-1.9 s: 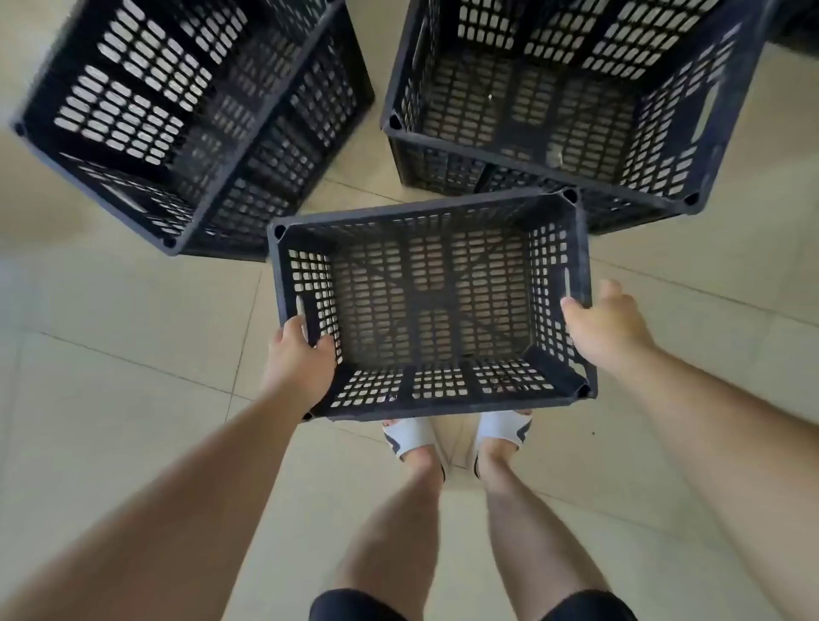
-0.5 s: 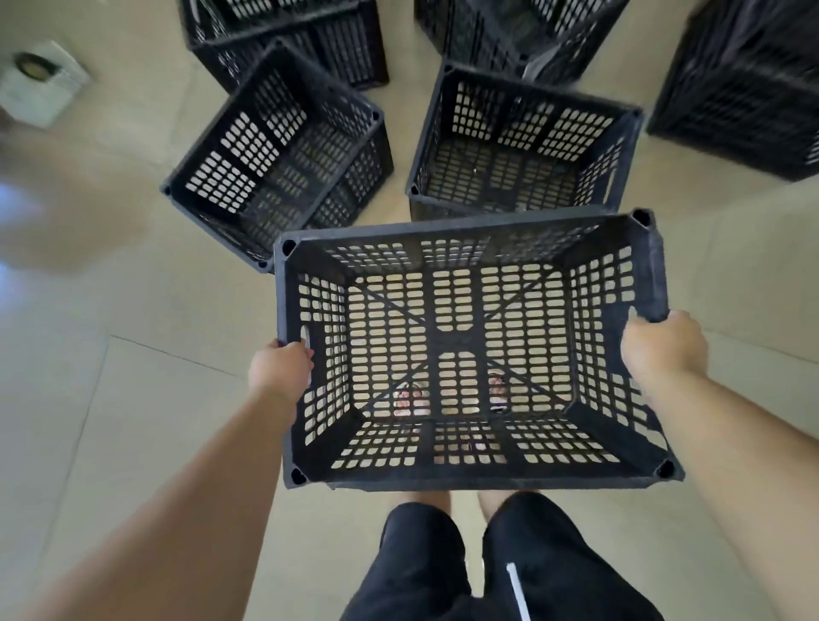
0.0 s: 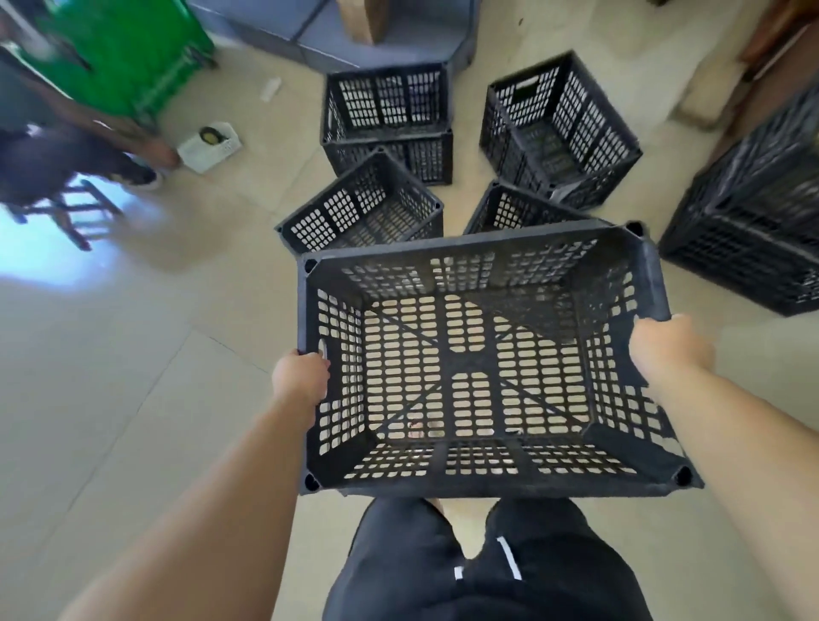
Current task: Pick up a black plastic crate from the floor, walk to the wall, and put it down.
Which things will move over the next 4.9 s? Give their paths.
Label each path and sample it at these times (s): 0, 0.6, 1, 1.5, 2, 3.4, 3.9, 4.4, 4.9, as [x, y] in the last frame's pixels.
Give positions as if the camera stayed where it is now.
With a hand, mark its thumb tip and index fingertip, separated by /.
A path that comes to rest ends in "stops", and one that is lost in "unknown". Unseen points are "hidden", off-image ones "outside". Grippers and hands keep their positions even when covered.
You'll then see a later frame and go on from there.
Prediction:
black plastic crate: [484, 364] [427, 469] outside outside outside hidden outside outside outside
left hand: [276, 328]/[289, 331] [240, 608]/[248, 585] outside outside outside unknown
right hand: [652, 322]/[660, 333] [558, 310]/[567, 297] [346, 524]/[368, 476] outside outside unknown

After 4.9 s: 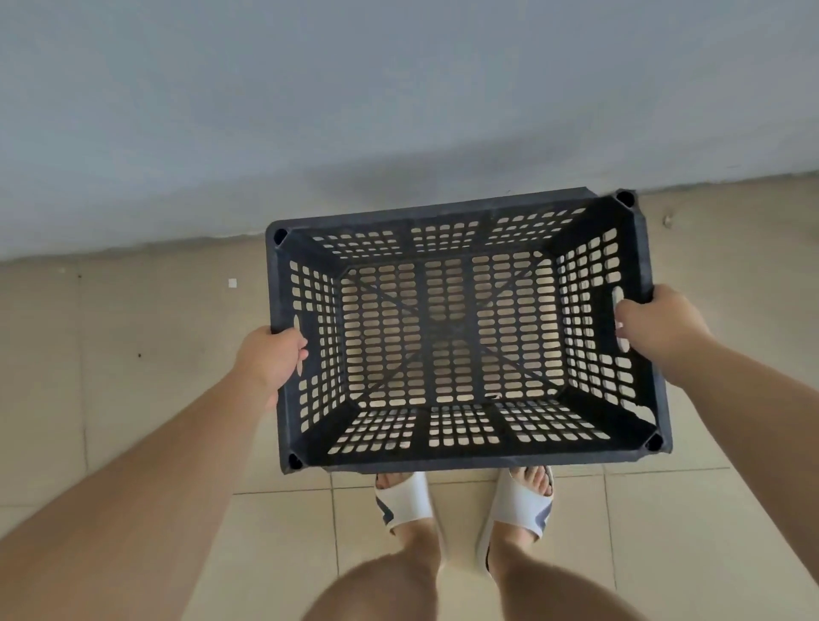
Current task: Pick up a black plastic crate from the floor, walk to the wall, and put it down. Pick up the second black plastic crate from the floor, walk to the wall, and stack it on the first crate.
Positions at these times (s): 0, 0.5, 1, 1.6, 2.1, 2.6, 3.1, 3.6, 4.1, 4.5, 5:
black plastic crate: [458, 333] [456, 325] [476, 341] [476, 341] [476, 341] hidden hidden hidden hidden hidden hidden
left hand: [298, 339]/[302, 337] [305, 325]/[292, 320] [372, 361]/[336, 281] unknown
right hand: [618, 302]/[628, 303] [600, 306]/[624, 298] [782, 414]/[779, 320] unknown

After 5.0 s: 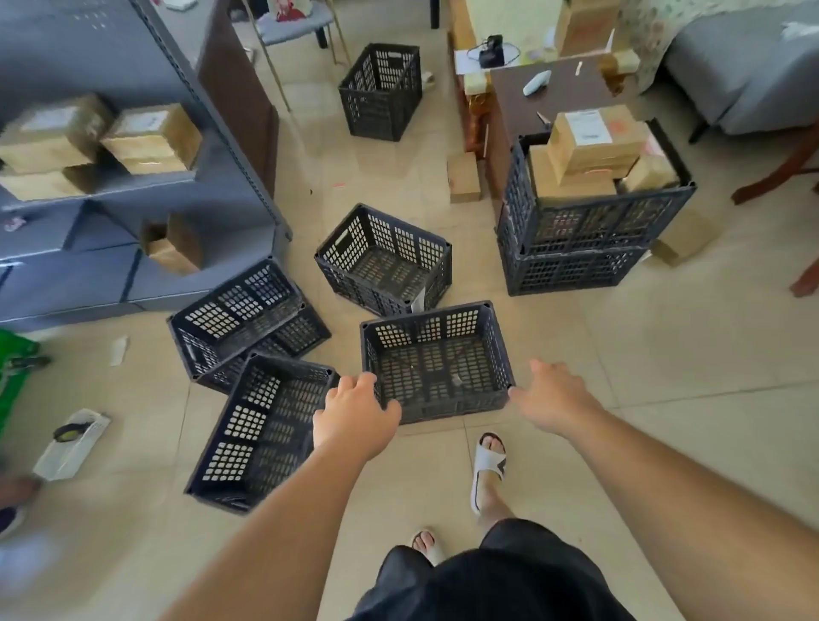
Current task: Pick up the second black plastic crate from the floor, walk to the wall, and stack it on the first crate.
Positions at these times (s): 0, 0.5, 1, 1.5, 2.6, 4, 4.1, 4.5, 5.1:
black plastic crate: [436, 362] [436, 362] [436, 362] [436, 362] [441, 364] [399, 327] [392, 337] [359, 429] outside
left hand: [395, 398]/[373, 380] [400, 323]/[382, 313] [386, 329]/[377, 325] [386, 352]/[379, 349] [367, 353]/[368, 361] [270, 391]/[277, 406] [267, 429]/[275, 443] outside outside
right hand: [511, 383]/[531, 361] [493, 301]/[507, 294] [473, 308]/[488, 306] [481, 338]/[494, 337] [503, 336]/[507, 341] [452, 216]/[463, 214] [435, 218]/[441, 209] [354, 281]/[358, 270] [284, 617]/[285, 596]

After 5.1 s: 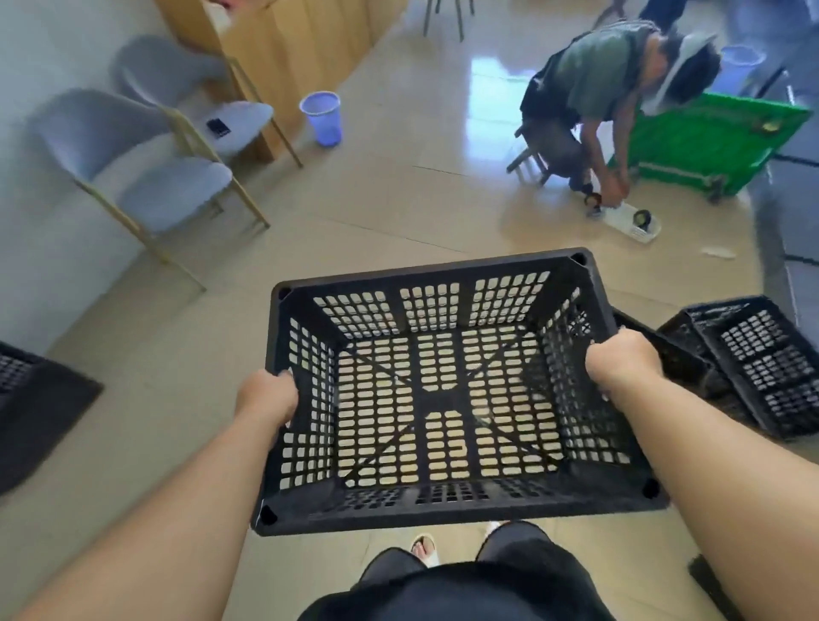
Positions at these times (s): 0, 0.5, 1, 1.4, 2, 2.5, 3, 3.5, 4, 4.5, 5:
black plastic crate: [448, 397] [306, 390] [130, 481] outside outside outside outside outside outside outside outside
left hand: [283, 370]/[281, 387] [128, 478]/[148, 494] outside outside outside outside outside outside outside outside outside
right hand: [599, 352]/[604, 355] [401, 286]/[412, 297] [200, 331]/[215, 334] [76, 351]/[93, 353] outside outside outside outside outside outside outside

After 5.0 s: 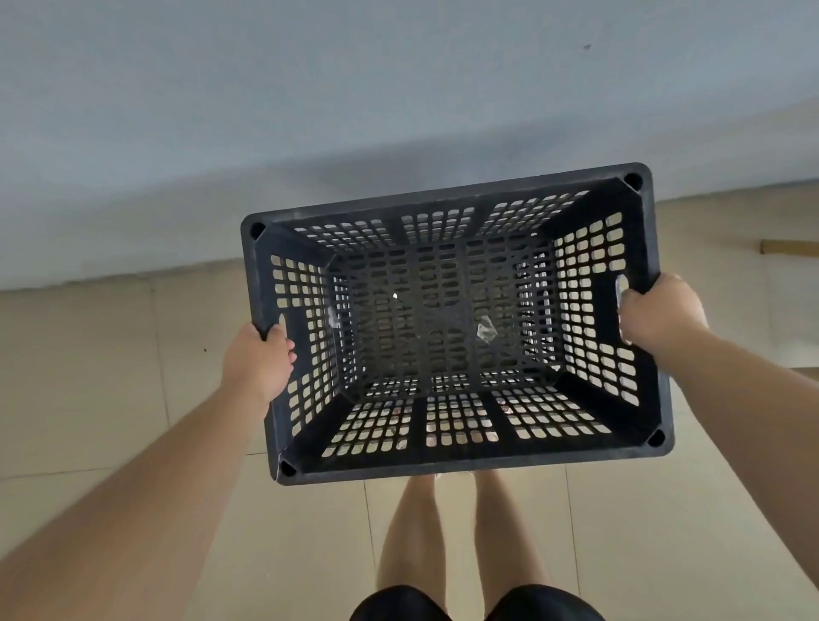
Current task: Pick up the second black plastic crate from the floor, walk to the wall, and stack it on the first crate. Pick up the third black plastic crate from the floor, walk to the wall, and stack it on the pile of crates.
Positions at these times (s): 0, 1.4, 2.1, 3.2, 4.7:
black plastic crate: [453, 325] [463, 333] [459, 350] [459, 350] hidden
left hand: [274, 324]/[280, 332] [283, 335]/[287, 336] [337, 378]/[309, 333] unknown
right hand: [627, 293]/[635, 295] [643, 299]/[656, 293] [619, 386]/[658, 338] unknown

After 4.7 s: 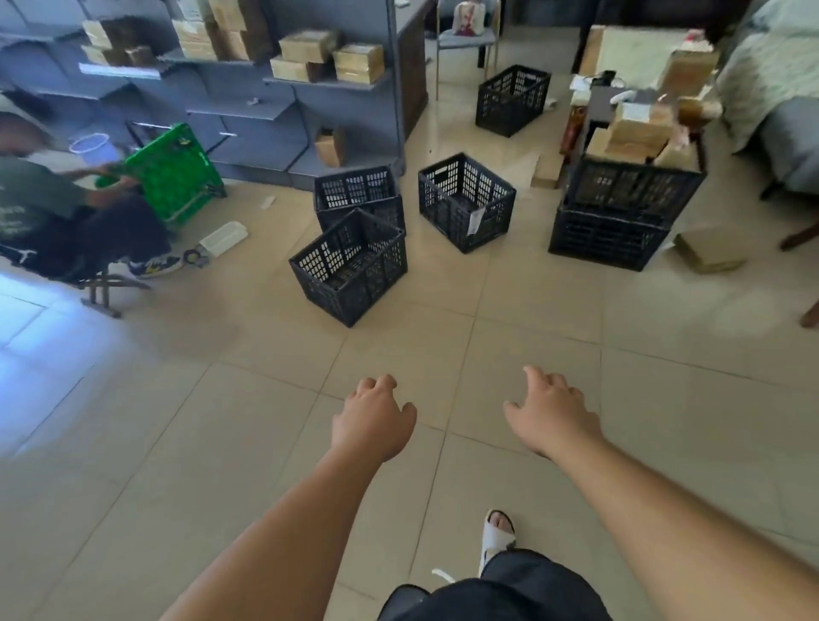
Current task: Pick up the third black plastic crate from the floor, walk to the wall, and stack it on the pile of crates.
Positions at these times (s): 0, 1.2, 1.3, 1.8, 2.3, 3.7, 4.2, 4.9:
black plastic crate: [349, 266] [349, 266] [349, 266] [349, 266] [349, 266] [349, 266] [350, 265] [354, 232]
left hand: [408, 401]/[391, 378] [395, 139]/[384, 142] [394, 133]/[383, 137] [370, 118]/[356, 125] [323, 143]/[312, 153] [319, 252]/[311, 261] [311, 276]/[313, 279] [303, 242]/[306, 250]
right hand: [510, 396]/[529, 365] [448, 143]/[461, 138] [445, 134]/[458, 130] [403, 107]/[408, 104] [353, 120]/[357, 122] [371, 213]/[377, 213] [372, 222]/[376, 224] [374, 182]/[378, 185]

